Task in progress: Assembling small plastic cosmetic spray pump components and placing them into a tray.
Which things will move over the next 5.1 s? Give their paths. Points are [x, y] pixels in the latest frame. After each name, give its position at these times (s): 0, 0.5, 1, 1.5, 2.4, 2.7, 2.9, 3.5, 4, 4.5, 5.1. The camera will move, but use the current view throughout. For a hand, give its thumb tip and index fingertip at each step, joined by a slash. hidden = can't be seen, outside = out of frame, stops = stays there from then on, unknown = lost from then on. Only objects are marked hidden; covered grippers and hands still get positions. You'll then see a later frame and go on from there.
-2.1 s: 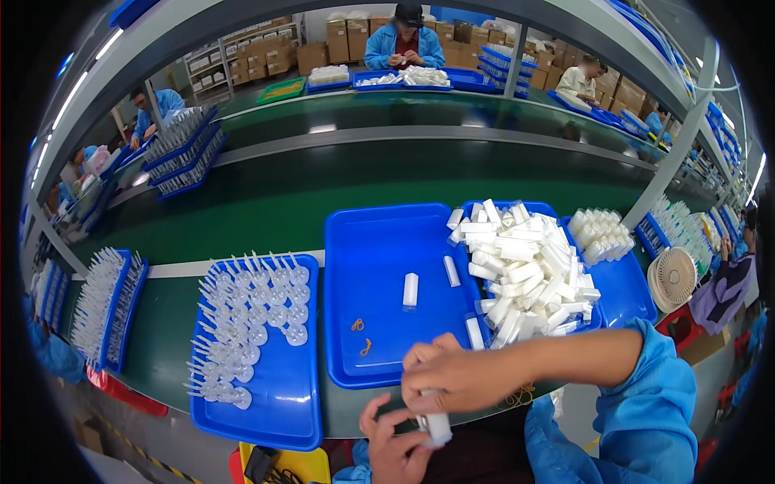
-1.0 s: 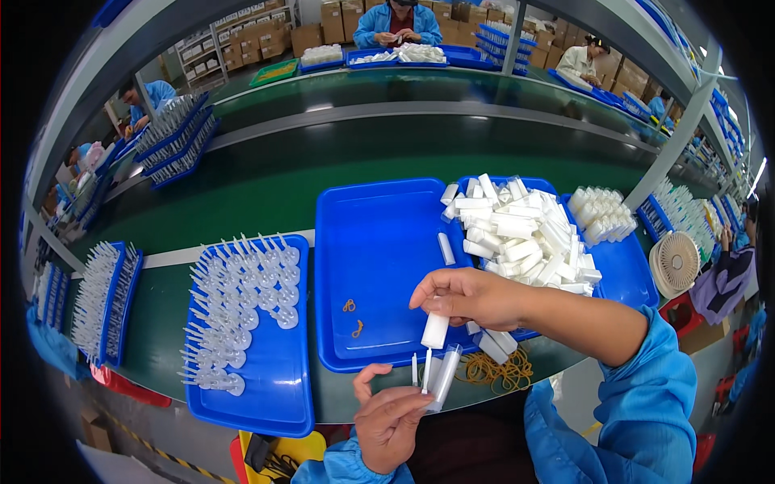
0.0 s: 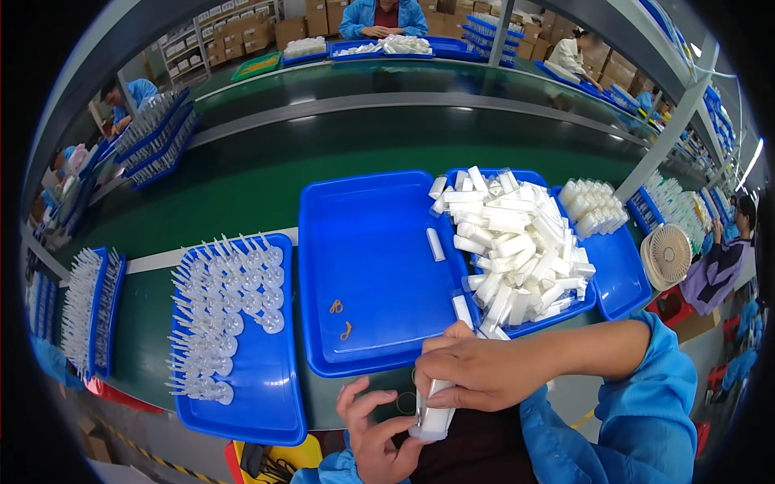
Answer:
clear pronged plastic base: [427, 431] [396, 409] [420, 401] [433, 411] [427, 461] [381, 453] [377, 452] [375, 435] outside [407, 418] [467, 433]
white tube with clear sleeve: [441, 417] [401, 381] [428, 372] [444, 383] hidden hidden hidden hidden hidden hidden hidden
white tube with clear sleeve: [432, 405] [395, 377] [402, 369] [420, 378] hidden hidden hidden hidden hidden hidden hidden
white tube with clear sleeve: [435, 244] [429, 273] [422, 313] [464, 346] hidden hidden hidden hidden hidden hidden hidden
yellow rubber band: hidden hidden hidden hidden hidden hidden hidden [426, 376] [467, 464] [439, 459] hidden
left hand: [433, 431]/[417, 423] [399, 413]/[389, 406] [423, 404]/[420, 401] [431, 411]/[431, 408] outside/[446, 445] [416, 463]/[403, 450] [415, 456]/[399, 453] [410, 423]/[391, 417] outside [436, 429]/[379, 352] [459, 441]/[448, 401]
right hand: [436, 403]/[432, 393] [403, 257]/[399, 236] [378, 311]/[385, 303] [419, 329]/[420, 328] outside/[434, 471] [437, 396]/[431, 388] [437, 392]/[431, 383] [440, 390]/[433, 381] [510, 407]/[511, 440] outside [473, 444]/[470, 424]

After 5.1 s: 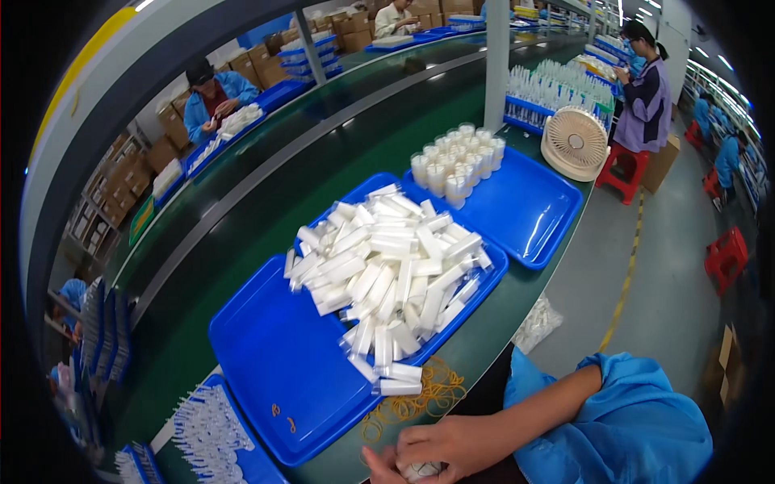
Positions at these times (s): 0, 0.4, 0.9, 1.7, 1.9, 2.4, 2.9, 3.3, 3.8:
clear pronged plastic base: [420, 472] [498, 199] [475, 197] [464, 210] stops
clear pronged plastic base: hidden hidden hidden outside outside [364, 480] [401, 467] [411, 467] [426, 469]
white tube with clear sleeve: [362, 368] [362, 368] [362, 368] [350, 372] [332, 369] stops
white tube with clear sleeve: hidden hidden hidden hidden hidden [362, 375] [389, 411] [412, 424] [430, 458]
left hand: [439, 469]/[405, 442] outside outside outside outside outside [401, 481]/[399, 477] [411, 479]/[412, 476] [430, 479]/[416, 473]
right hand: [425, 483]/[405, 470] [507, 203]/[511, 174] [475, 204]/[479, 172] [371, 376]/[352, 361] [349, 376]/[334, 366] [344, 391]/[342, 364] [381, 405]/[363, 384] [404, 411]/[408, 406] [435, 454]/[410, 444]

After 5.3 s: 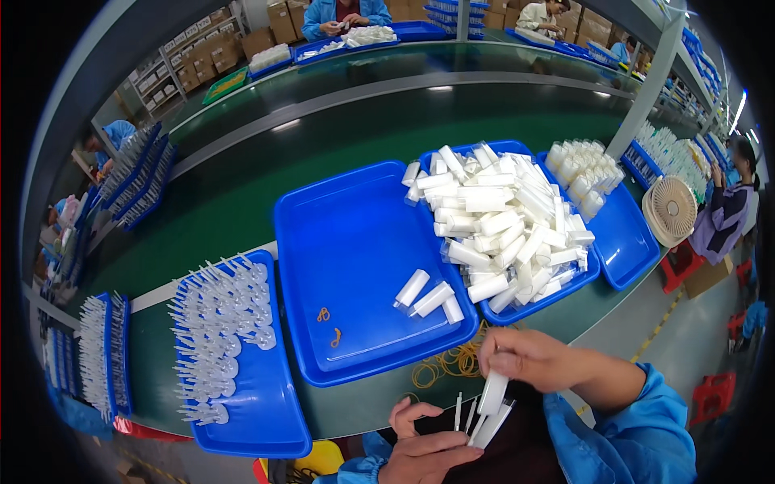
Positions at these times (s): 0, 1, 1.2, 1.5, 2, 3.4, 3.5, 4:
clear pronged plastic base: [466, 436] [416, 427] [423, 424] [420, 419] [437, 438] [424, 431] [427, 434] [434, 431]
white tube with clear sleeve: [412, 288] [412, 288] [412, 288] [412, 288] [412, 288] [403, 355] [409, 360] [426, 380]
white tube with clear sleeve: [492, 427] [430, 406] [440, 402] [438, 402] [449, 419] [432, 404] [436, 408] [446, 404]
white tube with clear sleeve: [493, 392] [421, 400] [428, 396] [421, 395] [428, 404] [405, 394] [410, 397] hidden
white tube with clear sleeve: [432, 299] [412, 340] [417, 352] [425, 362] [440, 389] [419, 403] [421, 407] hidden
left hand: [458, 451]/[469, 451] [427, 441]/[421, 437] [435, 436]/[436, 432] [427, 430]/[431, 428] [436, 443]/[433, 445] [437, 437]/[424, 434] [437, 440]/[425, 436] [444, 437]/[435, 431]
right hand: [489, 368]/[483, 369] [401, 331]/[384, 296] [407, 335]/[385, 321] [421, 350]/[425, 339] [435, 370]/[439, 364] [389, 348]/[368, 339] [395, 346]/[382, 345] [412, 365]/[413, 357]

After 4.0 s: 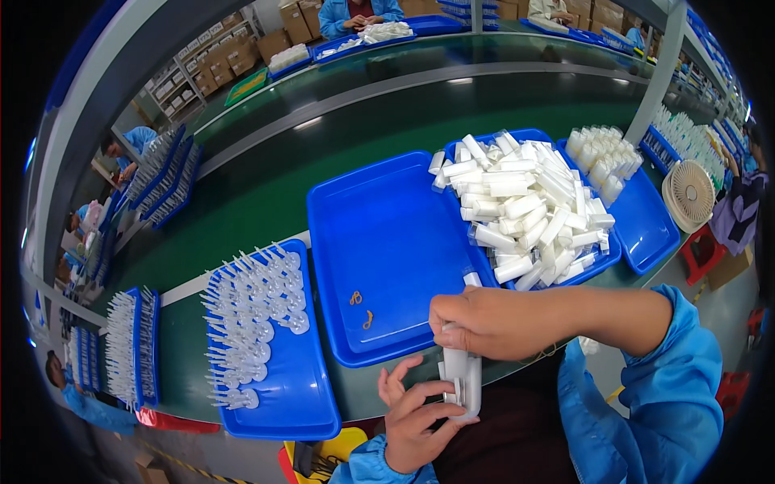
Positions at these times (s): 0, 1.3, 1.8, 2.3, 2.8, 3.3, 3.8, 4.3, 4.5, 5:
clear pronged plastic base: [461, 411] [399, 442] [443, 433] [453, 411] [453, 418] [525, 369] [617, 179] stops
clear pronged plastic base: hidden hidden hidden hidden hidden hidden hidden [253, 331] [247, 345] [438, 412]
white tube with clear sleeve: [472, 281] [472, 281] [472, 281] [472, 281] [472, 281] [472, 281] [472, 281] [472, 281] [466, 281] [470, 323]
yellow rubber band: hidden [435, 385] [460, 402] [486, 390] [485, 392] hidden hidden hidden hidden hidden
left hand: [470, 419]/[462, 411] [423, 454]/[417, 427] [469, 444]/[464, 434] [470, 405]/[408, 352] [477, 401]/[383, 367] [494, 427]/[493, 365] [276, 373]/[271, 358] [250, 351]/[246, 340] [251, 362]/[247, 351] [440, 427]/[429, 419]
right hand: [442, 341]/[442, 335] [442, 383]/[435, 375] [468, 403]/[462, 400] [526, 411]/[463, 385] [515, 395]/[473, 360] [538, 390]/[537, 362] [616, 170]/[624, 167] [532, 290]/[529, 278] [470, 307]/[468, 296] [464, 332]/[453, 278]

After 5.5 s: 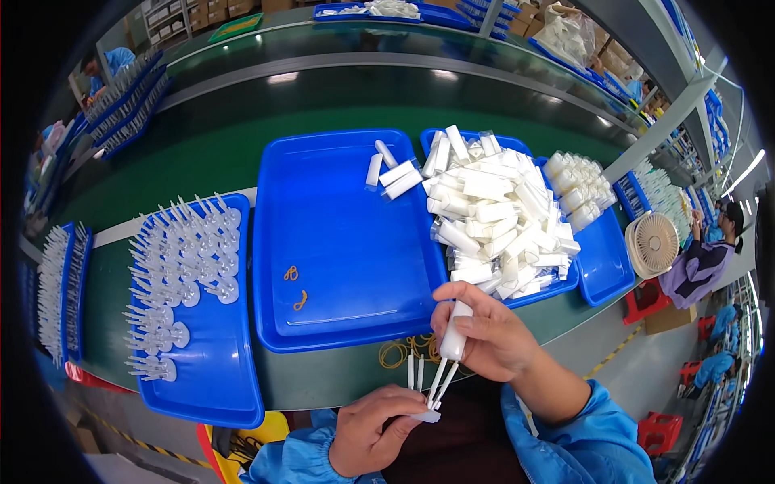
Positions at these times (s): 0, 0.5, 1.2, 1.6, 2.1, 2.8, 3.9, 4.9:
clear pronged plastic base: [425, 403] [433, 409] [356, 395] [347, 391] [367, 383] [345, 385] [375, 402] [391, 427]
white tube with clear sleeve: [457, 330] [470, 357] [363, 367] [354, 365] [378, 361] [356, 352] [396, 379] [419, 412]
white tube with clear sleeve: [403, 184] [403, 184] [370, 231] [359, 248] [360, 313] [327, 358] [373, 391] [382, 410]
white tube with clear sleeve: [396, 174] [396, 174] [396, 174] [396, 174] [396, 174] [396, 174] [373, 332] [411, 375]
left hand: [421, 418]/[421, 406] [427, 423]/[432, 412] [367, 403]/[345, 396] [358, 406]/[352, 396] [371, 391]/[372, 384] [361, 392]/[335, 381] [382, 412]/[370, 405] [393, 437]/[392, 438]
right hand: [459, 321]/[438, 292] [474, 340]/[469, 339] [382, 229]/[376, 198] [358, 243]/[341, 226] [364, 302]/[365, 290] [358, 248]/[352, 217] [391, 336]/[381, 327] [434, 389]/[393, 382]

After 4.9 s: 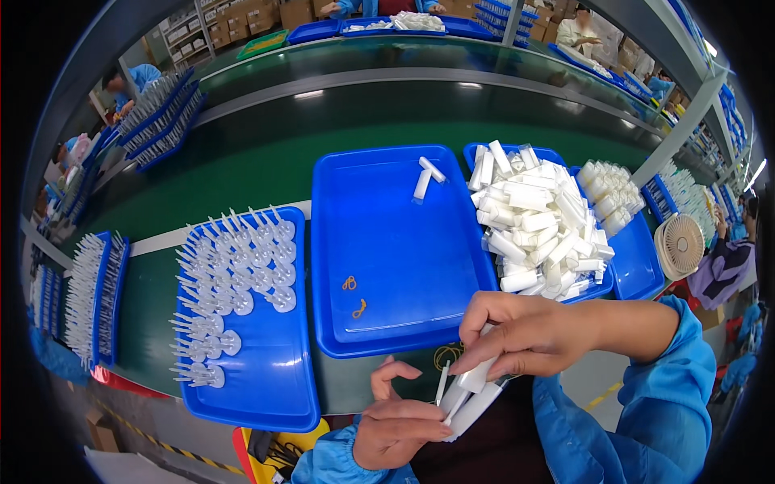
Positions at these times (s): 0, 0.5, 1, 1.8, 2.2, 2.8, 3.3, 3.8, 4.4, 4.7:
clear pronged plastic base: [448, 423] [429, 415] [384, 397] [418, 394] [461, 426] [450, 447] [408, 430] [391, 414] [394, 445] [406, 444]
white tube with clear sleeve: [481, 367] [433, 391] [396, 368] [438, 371] hidden hidden hidden hidden hidden hidden
white tube with clear sleeve: [421, 185] [421, 185] [421, 227] [418, 321] [469, 401] hidden hidden hidden hidden hidden
yellow rubber band: hidden hidden hidden hidden hidden [456, 354] [456, 354] [446, 356] [472, 427] [494, 399]
left hand: [448, 434]/[450, 433] [436, 412]/[423, 397] [383, 397]/[375, 388] [425, 399]/[418, 392] [459, 423]/[437, 413] [463, 466]/[473, 423] [449, 435]/[437, 425] [427, 404]/[411, 397] [434, 476]/[429, 459] [446, 459]/[437, 432]
right hand: [495, 382]/[460, 376] [448, 409]/[403, 398] [430, 210]/[412, 199] [399, 317]/[402, 301] [452, 393]/[451, 381] [477, 424]/[467, 409] [466, 366]/[461, 360] [461, 368]/[457, 364] [470, 423]/[476, 421] [574, 332]/[516, 373]

